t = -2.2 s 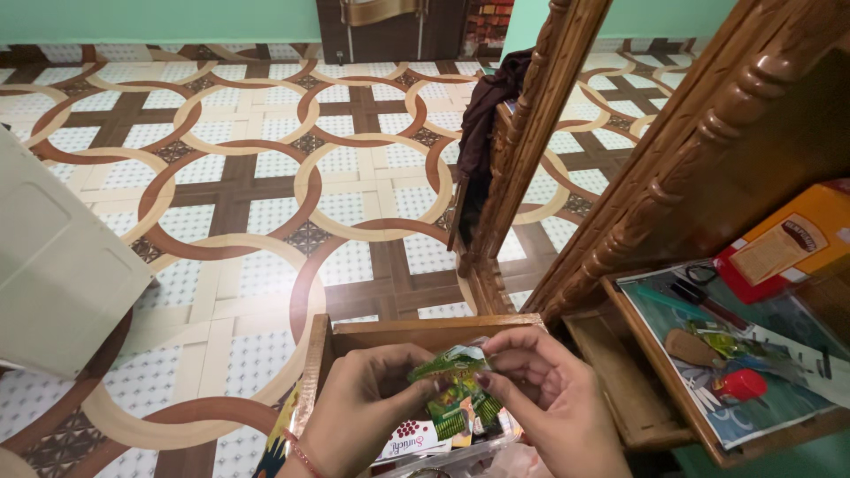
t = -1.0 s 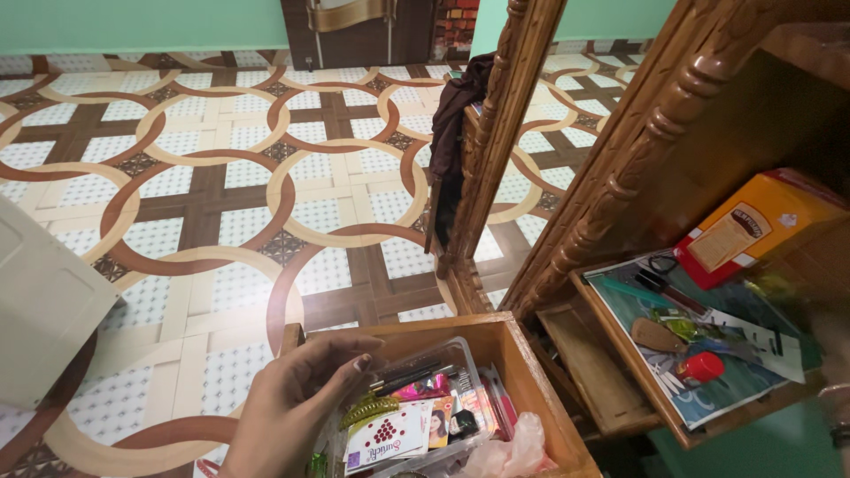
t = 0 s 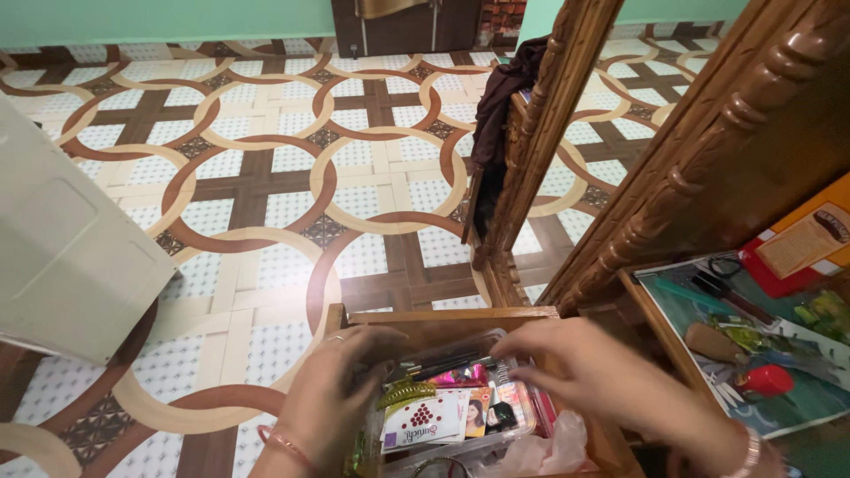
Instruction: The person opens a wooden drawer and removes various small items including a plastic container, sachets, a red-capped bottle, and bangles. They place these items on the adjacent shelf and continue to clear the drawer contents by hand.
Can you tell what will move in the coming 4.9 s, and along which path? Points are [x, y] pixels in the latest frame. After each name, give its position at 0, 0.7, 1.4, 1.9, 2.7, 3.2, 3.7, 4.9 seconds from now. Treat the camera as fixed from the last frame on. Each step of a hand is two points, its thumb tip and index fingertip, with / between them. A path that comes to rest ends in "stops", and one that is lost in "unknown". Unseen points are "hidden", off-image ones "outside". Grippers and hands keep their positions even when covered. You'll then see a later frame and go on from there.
yellow-green hair clip: [405, 392] [411, 396] [554, 301] [718, 324] [713, 311] stops
metallic pink cosmetic tube: [458, 377] [458, 377] [458, 377] [458, 377] [451, 373] [489, 351] [799, 315] [778, 310]
left hand: [383, 372]/[398, 342] [394, 376]/[390, 357] [385, 376]/[384, 362] [382, 398]/[380, 384] [412, 363]/[404, 367] [448, 317]/[450, 305] [456, 310]/[466, 300] [474, 322]/[476, 313]
right hand: [510, 376]/[487, 348] [418, 417]/[415, 400] [568, 325]/[558, 306] [712, 324]/[722, 301] [479, 381]/[479, 367] [484, 374]/[475, 347] [798, 323]/[811, 309] [670, 294]/[675, 282]

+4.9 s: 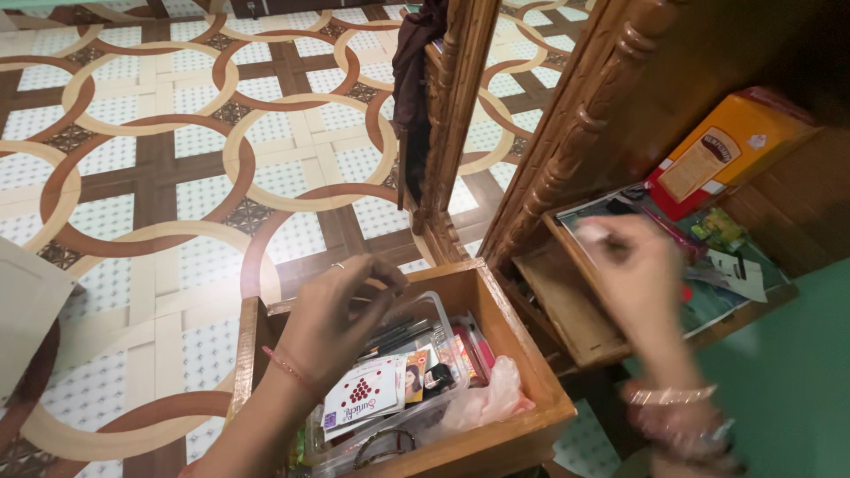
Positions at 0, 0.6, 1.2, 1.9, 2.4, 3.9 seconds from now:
metallic pink cosmetic tube: [675, 235] [646, 224] [650, 231] stops
dark cosmetic pencil: [405, 332] [405, 332] [405, 332] [388, 337] [376, 340] [703, 238]
left hand: [393, 295]/[394, 285] [382, 294]/[384, 289] [374, 289]/[373, 278] [369, 286]/[372, 279] [368, 296]/[367, 280] [359, 298]/[366, 287]
right hand: [583, 235]/[587, 222] [663, 232]/[668, 215] [419, 323]/[397, 313] [398, 339]/[390, 336] [414, 338]/[412, 327] [704, 252]/[711, 235]

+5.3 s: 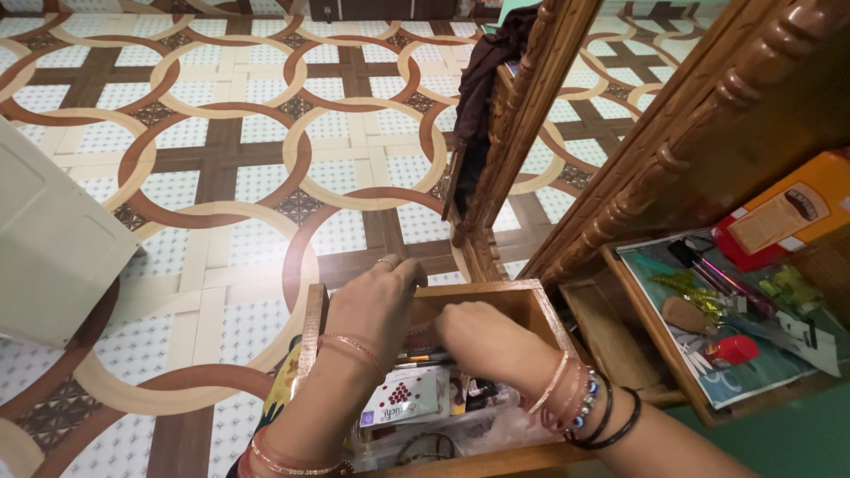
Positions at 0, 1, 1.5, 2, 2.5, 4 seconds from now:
black and gold cosmetic pen: [425, 357] [762, 297] hidden hidden hidden hidden
white bindi card with red dot triangle: [402, 397] [402, 397] [402, 397] [402, 397] [402, 397] [432, 345]
left hand: [408, 286]/[411, 280] [411, 281]/[415, 281] [411, 280]/[418, 277] [411, 306]/[414, 272] [412, 301]/[410, 291] [419, 348]/[410, 348]
right hand: [464, 353]/[459, 347] [754, 304]/[769, 293] [609, 260]/[606, 236] [427, 345]/[422, 349] [460, 357]/[451, 350] [518, 299]/[510, 277]

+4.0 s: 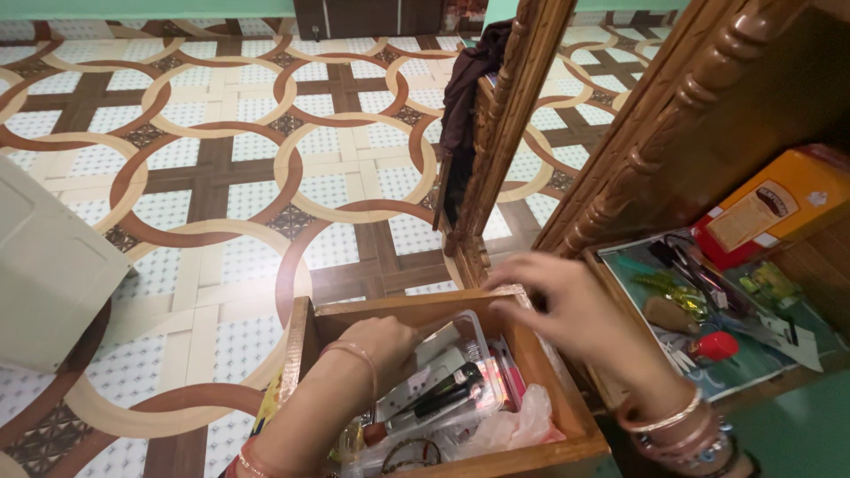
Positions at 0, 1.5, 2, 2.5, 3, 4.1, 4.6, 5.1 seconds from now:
bindi card with a woman's portrait: hidden [661, 260] [683, 263] [679, 238] stops
white bindi card with red dot triangle: [418, 356] [424, 320] [441, 309] [464, 329] [648, 263] [677, 273] stops
bindi card with pink circle: hidden [434, 386] [434, 386] [434, 386] [440, 389] [458, 304] [506, 352] [684, 259]
white bindi card with script lettering: hidden [391, 418] [391, 418] [391, 418] [391, 418] [391, 418] [406, 397] [426, 370]
left hand: [408, 359]/[398, 360] [415, 327]/[411, 313] [430, 315]/[429, 294] [452, 335]/[435, 317] [443, 421]/[431, 350] [440, 315]/[447, 273] [427, 363]/[424, 323] [410, 401]/[405, 392]
right hand: [497, 306]/[489, 285] [715, 287]/[718, 283] [700, 294]/[695, 286] [486, 351]/[476, 307] [683, 280]/[693, 266] [547, 316]/[540, 271] [534, 357]/[539, 346] [713, 279]/[712, 276]

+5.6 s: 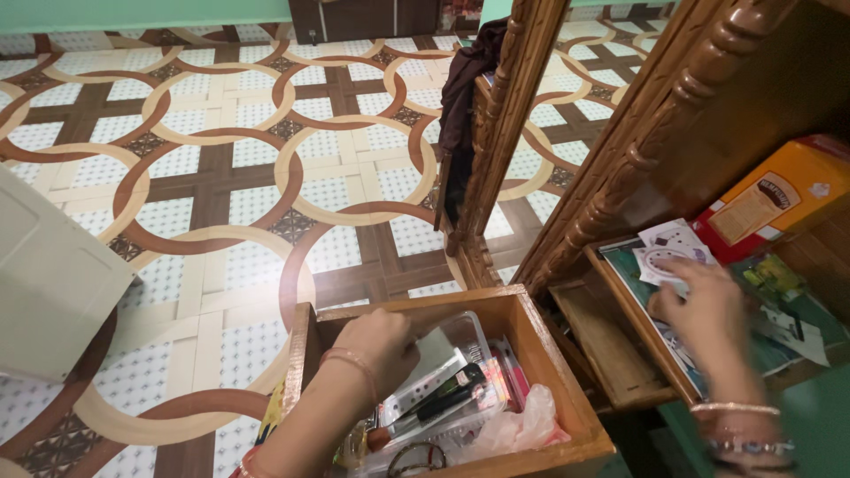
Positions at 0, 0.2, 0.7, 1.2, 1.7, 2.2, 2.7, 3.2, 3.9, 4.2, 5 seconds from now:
bindi card with pink circle: [675, 263] [649, 271] stops
white bindi card with script lettering: [432, 353] [450, 341] [486, 317] [687, 253] [663, 247] [649, 254] stops
white Prem Sindoor bindi card: [428, 386] [428, 386] [428, 386] [438, 375] [439, 387] [438, 385] [433, 382] [428, 340] [452, 353] [586, 274] [684, 251]
left hand: [408, 348]/[411, 345] [434, 338]/[442, 323] [437, 315]/[436, 295] [406, 406]/[406, 377] [406, 409]/[406, 376] [408, 408]/[410, 364] [421, 375]/[422, 355] [427, 304]/[418, 298] [436, 312]/[450, 290] [420, 298]/[433, 285] [415, 357]/[415, 352]
right hand: [657, 285]/[656, 260] [576, 306]/[568, 276] [531, 331]/[521, 311] [722, 279]/[722, 275] [676, 277]/[673, 267] [573, 288]/[564, 274] [489, 373]/[471, 353] [498, 354]/[486, 333] [512, 374]/[514, 360] [635, 311]/[644, 307] [669, 281]/[676, 266]

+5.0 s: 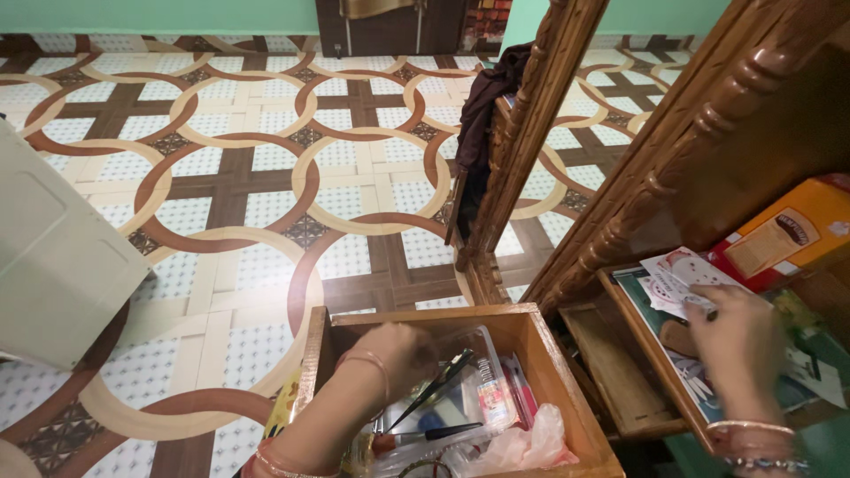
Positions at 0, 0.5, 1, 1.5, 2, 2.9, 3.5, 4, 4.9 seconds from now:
white Prem Sindoor bindi card: [701, 279] [726, 286] stops
dark green cosmetic tube: [445, 376] [453, 380] [455, 370] [467, 351] [564, 316] hidden hidden hidden hidden
black-handled makeup brush: [425, 434] [425, 434] [425, 434] [425, 434] [425, 434] [407, 422] [436, 388] [468, 350] [750, 302]
left hand: [430, 368]/[429, 363] [433, 396]/[423, 392] [430, 393]/[425, 376] [453, 349]/[456, 348] [418, 280]/[446, 288] [421, 388]/[418, 378] [411, 402]/[416, 368] [446, 370]/[439, 350] [426, 332]/[429, 321]
right hand: [685, 308]/[692, 294] [541, 339]/[534, 316] [523, 359]/[513, 335] [499, 384]/[490, 330] [587, 338]/[578, 312] [695, 306]/[696, 287] [514, 360]/[500, 337] [511, 361]/[494, 333] [751, 313]/[761, 301]

